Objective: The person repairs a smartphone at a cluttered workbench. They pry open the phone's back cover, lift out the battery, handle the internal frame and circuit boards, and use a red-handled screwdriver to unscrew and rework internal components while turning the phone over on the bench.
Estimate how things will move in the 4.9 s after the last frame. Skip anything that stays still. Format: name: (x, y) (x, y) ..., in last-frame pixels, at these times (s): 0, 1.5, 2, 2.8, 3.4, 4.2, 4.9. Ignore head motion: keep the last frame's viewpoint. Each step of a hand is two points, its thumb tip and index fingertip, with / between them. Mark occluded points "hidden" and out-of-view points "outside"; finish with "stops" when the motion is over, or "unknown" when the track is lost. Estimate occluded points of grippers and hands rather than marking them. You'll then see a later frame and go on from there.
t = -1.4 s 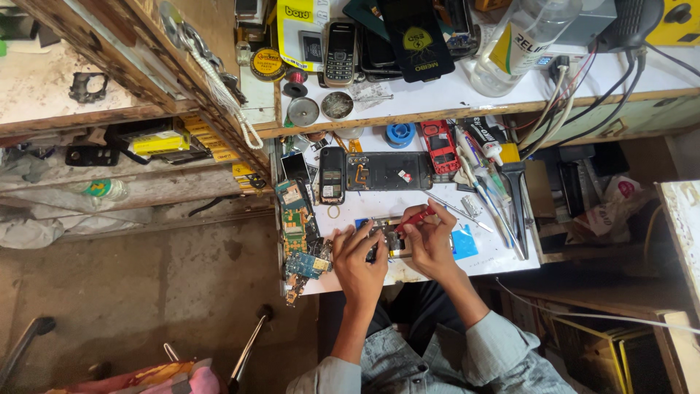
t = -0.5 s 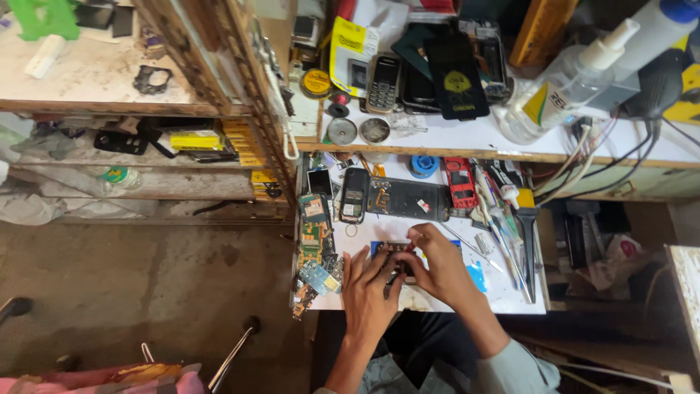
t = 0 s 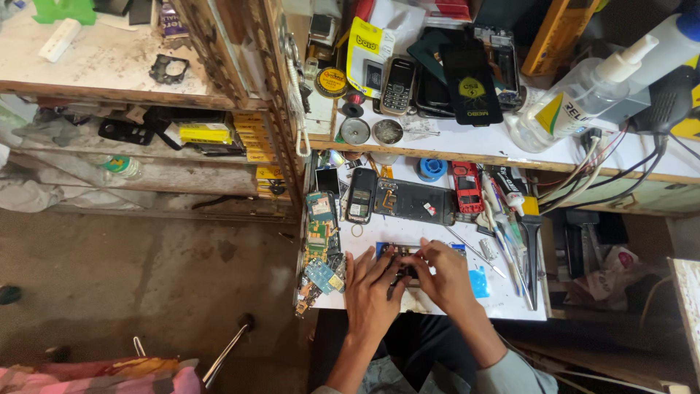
red-handled screwdriver: (417, 255) (453, 261) (449, 266) (445, 270) (453, 261) (483, 209) (469, 199)
left hand: (405, 279)/(398, 258) (416, 283)/(412, 266) (413, 282)/(414, 274) (408, 283)/(412, 274) (411, 284)/(406, 269) (399, 278)/(398, 267) (400, 278)/(398, 267)
right hand: (411, 257)/(418, 240) (444, 262)/(475, 243) (441, 268)/(471, 250) (438, 267)/(467, 256) (446, 260)/(476, 247) (473, 199)/(507, 193) (460, 186)/(493, 177)

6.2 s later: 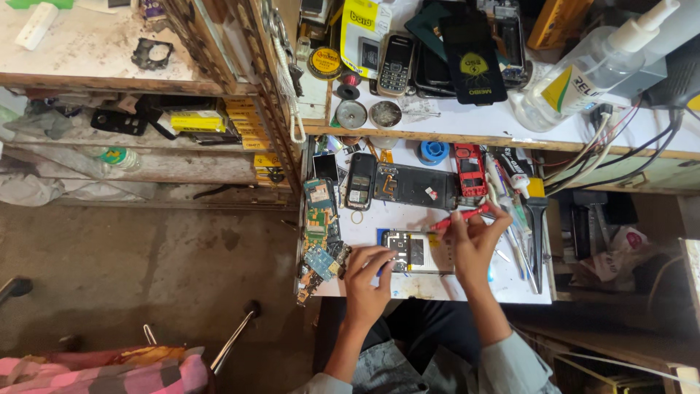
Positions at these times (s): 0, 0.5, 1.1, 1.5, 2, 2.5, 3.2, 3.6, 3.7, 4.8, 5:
red-handled screwdriver: (458, 218) (449, 246) (443, 247) (444, 248) (448, 250) (446, 254) stops
left hand: (391, 262)/(392, 251) (393, 261)/(392, 248) (395, 266)/(396, 250) (400, 270)/(397, 251) stops
right hand: (455, 212)/(483, 201) (437, 250)/(468, 228) (432, 253)/(463, 230) (433, 254)/(463, 232) (435, 255)/(467, 233) (435, 260)/(465, 237) (436, 261)/(466, 237) (436, 262)/(466, 240) stops

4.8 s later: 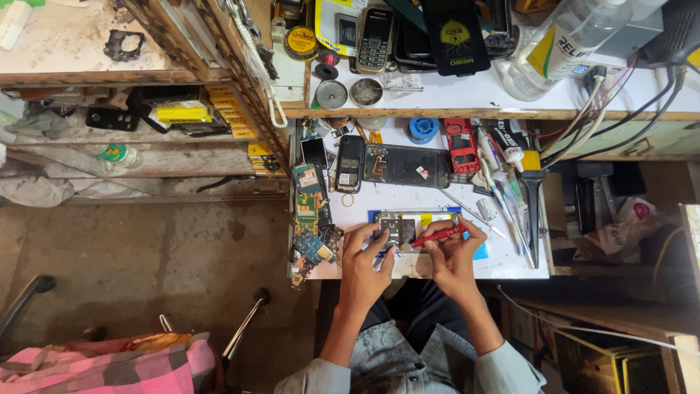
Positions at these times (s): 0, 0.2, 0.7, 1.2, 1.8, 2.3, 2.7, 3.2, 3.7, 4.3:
red-handled screwdriver: (437, 235) (436, 237) (435, 238) (430, 239) hidden hidden hidden (403, 237) (403, 240) hidden
right hand: (427, 242)/(456, 218) (425, 244)/(453, 221) (426, 245)/(456, 222) (422, 245)/(449, 221) (397, 258)/(399, 247) (402, 254)/(403, 240) (403, 260)/(394, 240) (410, 254)/(398, 226) (411, 255)/(398, 233) (405, 255)/(400, 233)

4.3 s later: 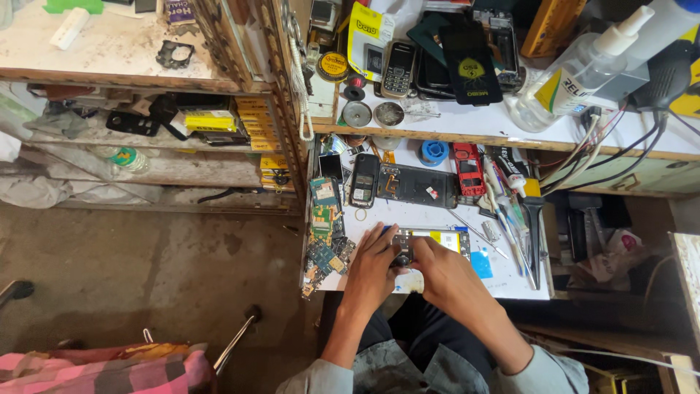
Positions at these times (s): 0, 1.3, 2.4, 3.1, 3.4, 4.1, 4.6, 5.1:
red-handled screwdriver: hidden (462, 195) (444, 214) (424, 207) stops
right hand: (418, 269)/(415, 246) (456, 185)/(487, 181) (440, 209)/(461, 195) (414, 207)/(443, 189) stops

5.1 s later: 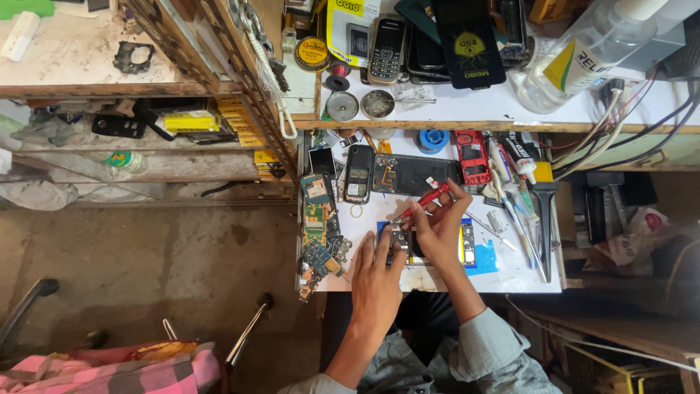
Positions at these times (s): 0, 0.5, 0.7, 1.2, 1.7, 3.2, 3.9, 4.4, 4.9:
right hand: (414, 205)/(444, 184) (412, 205)/(443, 184) (412, 205)/(442, 183) (411, 205)/(442, 183) (411, 203)/(443, 181) (394, 229)/(395, 211) (407, 216)/(433, 192) (418, 209)/(448, 190) (419, 209)/(447, 191)

